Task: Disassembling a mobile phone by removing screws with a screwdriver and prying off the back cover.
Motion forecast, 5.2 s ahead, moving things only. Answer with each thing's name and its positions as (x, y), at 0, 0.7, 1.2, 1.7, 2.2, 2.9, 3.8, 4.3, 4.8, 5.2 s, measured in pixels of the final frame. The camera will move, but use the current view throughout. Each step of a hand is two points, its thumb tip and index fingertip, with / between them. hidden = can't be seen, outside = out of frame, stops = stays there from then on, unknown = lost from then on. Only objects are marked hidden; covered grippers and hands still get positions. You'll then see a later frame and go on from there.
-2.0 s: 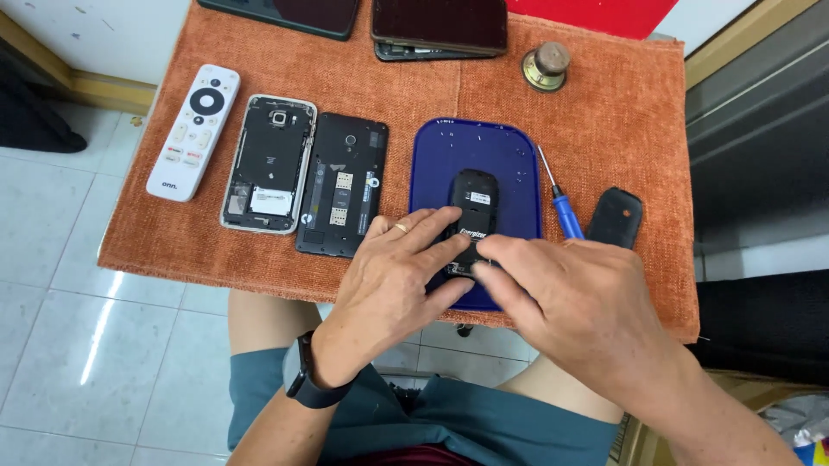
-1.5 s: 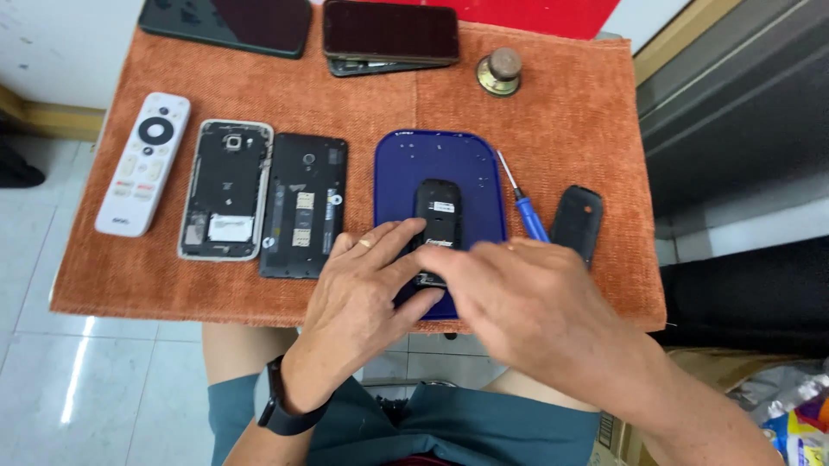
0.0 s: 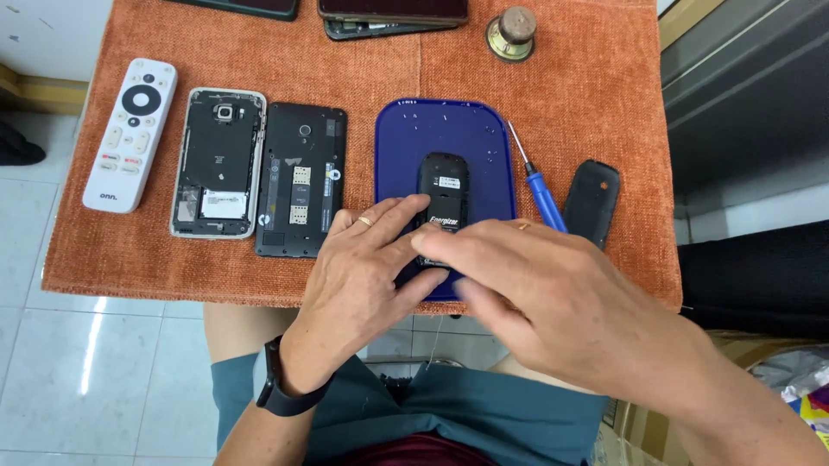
left hand: (444, 266)/(436, 230) (443, 273)/(440, 222) (442, 273)/(440, 224) (445, 273)/(439, 226) (444, 275)/(438, 230) (428, 266)/(457, 242) (440, 274)/(444, 242) stops
right hand: (463, 279)/(419, 239) (450, 252)/(434, 234) (476, 273)/(436, 223) (470, 260)/(455, 227) (469, 273)/(439, 250) (466, 270)/(427, 237) (475, 243)/(466, 218) (471, 261)/(456, 240) (487, 272)/(451, 247) (483, 287)/(448, 271)

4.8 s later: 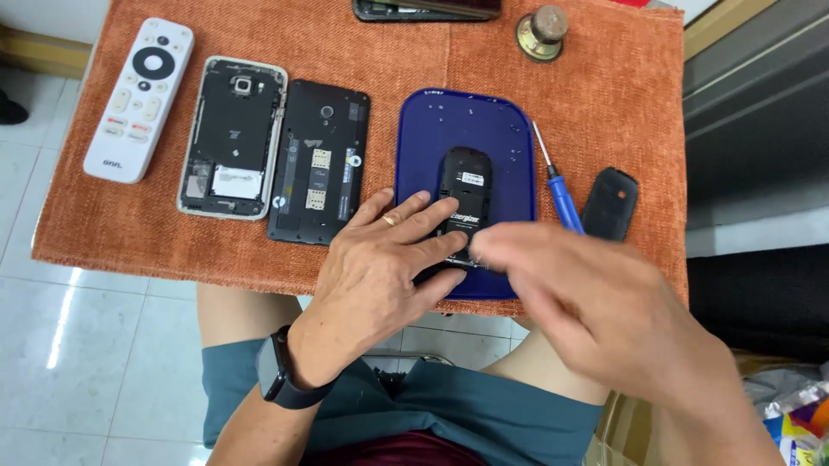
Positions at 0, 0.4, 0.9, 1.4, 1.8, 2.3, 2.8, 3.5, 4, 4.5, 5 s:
left hand: (461, 272)/(464, 236) (460, 273)/(465, 239) (460, 274)/(463, 240) (459, 278)/(464, 242) (465, 295)/(467, 243) (467, 290)/(467, 239) (463, 289)/(466, 239) (457, 281)/(488, 252) (456, 272)/(462, 231) (462, 268)/(462, 231) (460, 265)/(462, 228)
right hand: (516, 275)/(482, 246) (513, 290)/(478, 271) (512, 257)/(498, 233) (503, 263)/(488, 242) (516, 245)/(510, 223) (512, 287)/(481, 255) (521, 244)/(517, 219) (493, 271)/(474, 239) (528, 237)/(515, 218) (519, 285)/(486, 257) (531, 266)/(512, 228)

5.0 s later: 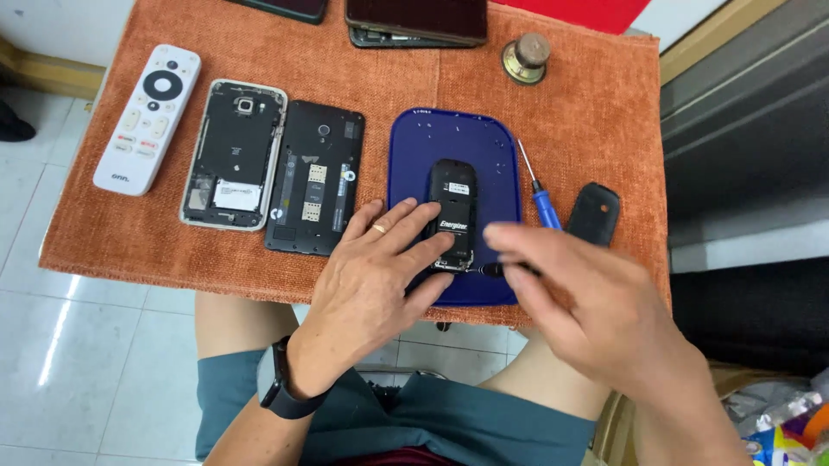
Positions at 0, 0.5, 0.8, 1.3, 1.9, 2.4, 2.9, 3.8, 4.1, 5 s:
left hand: (448, 275)/(449, 239) (435, 278)/(447, 242) (413, 280)/(446, 241) (415, 272)/(444, 241) (406, 260)/(443, 243) (402, 259)/(442, 241) (404, 268)/(442, 244) (400, 258)/(443, 242) (404, 263)/(444, 243) (411, 281)/(442, 241)
right hand: (513, 274)/(494, 237) (499, 257)/(500, 231) (499, 257)/(501, 228) (493, 290)/(465, 265) (499, 291)/(465, 266) (507, 260)/(493, 220) (493, 276)/(477, 254) (493, 286)/(469, 257) (497, 282)/(472, 249) (501, 271)/(478, 217)

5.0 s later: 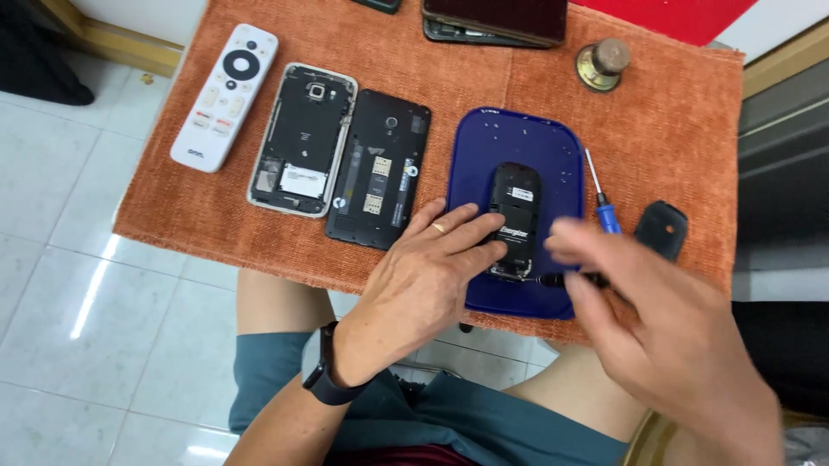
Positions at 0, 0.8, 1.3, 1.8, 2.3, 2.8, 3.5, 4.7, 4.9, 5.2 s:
left hand: (462, 281)/(501, 245) (472, 254)/(504, 247) (473, 251)/(505, 249) (465, 253)/(504, 248) (446, 273)/(528, 240) (468, 261)/(514, 246) (472, 251)/(504, 248) stops
right hand: (573, 285)/(557, 226) (573, 272)/(563, 246) (582, 272)/(564, 234) (566, 269)/(555, 239) (569, 287)/(547, 230) (565, 268)/(575, 231) (560, 280)/(548, 258) (572, 303)/(543, 257) (566, 261)/(580, 215) (570, 272)/(570, 237)

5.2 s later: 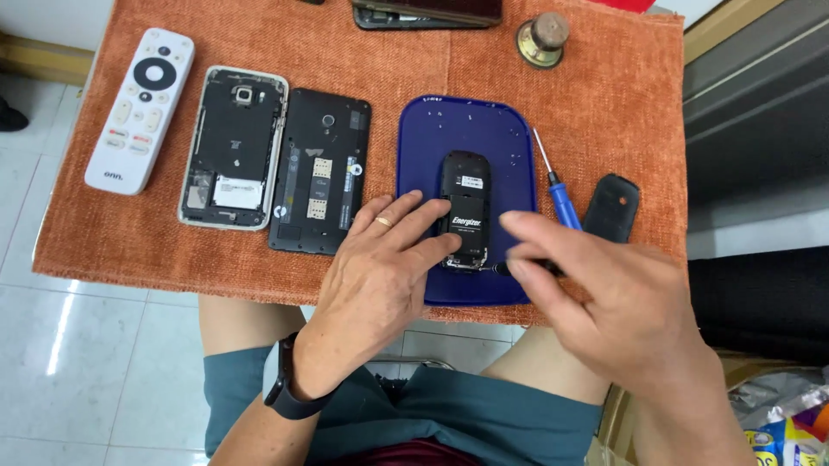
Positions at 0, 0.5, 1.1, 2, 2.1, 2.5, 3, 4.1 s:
right hand: (519, 259)/(514, 224) (528, 239)/(527, 211) (514, 271)/(503, 227) (529, 263)/(515, 209) (529, 274)/(508, 221) (524, 275)/(506, 230) (519, 244)/(526, 213) (529, 261)/(520, 228)

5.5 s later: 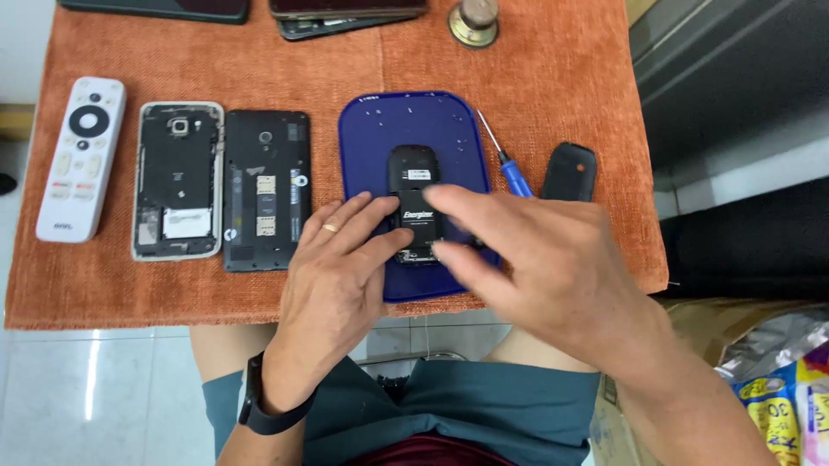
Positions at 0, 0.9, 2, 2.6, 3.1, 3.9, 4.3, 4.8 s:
right hand: (440, 235)/(435, 198) (443, 241)/(437, 200) (446, 250)/(445, 207) (446, 251)/(439, 202) (455, 257)/(429, 197) (441, 250)/(450, 213) (443, 252)/(434, 185) (445, 260)/(426, 208)

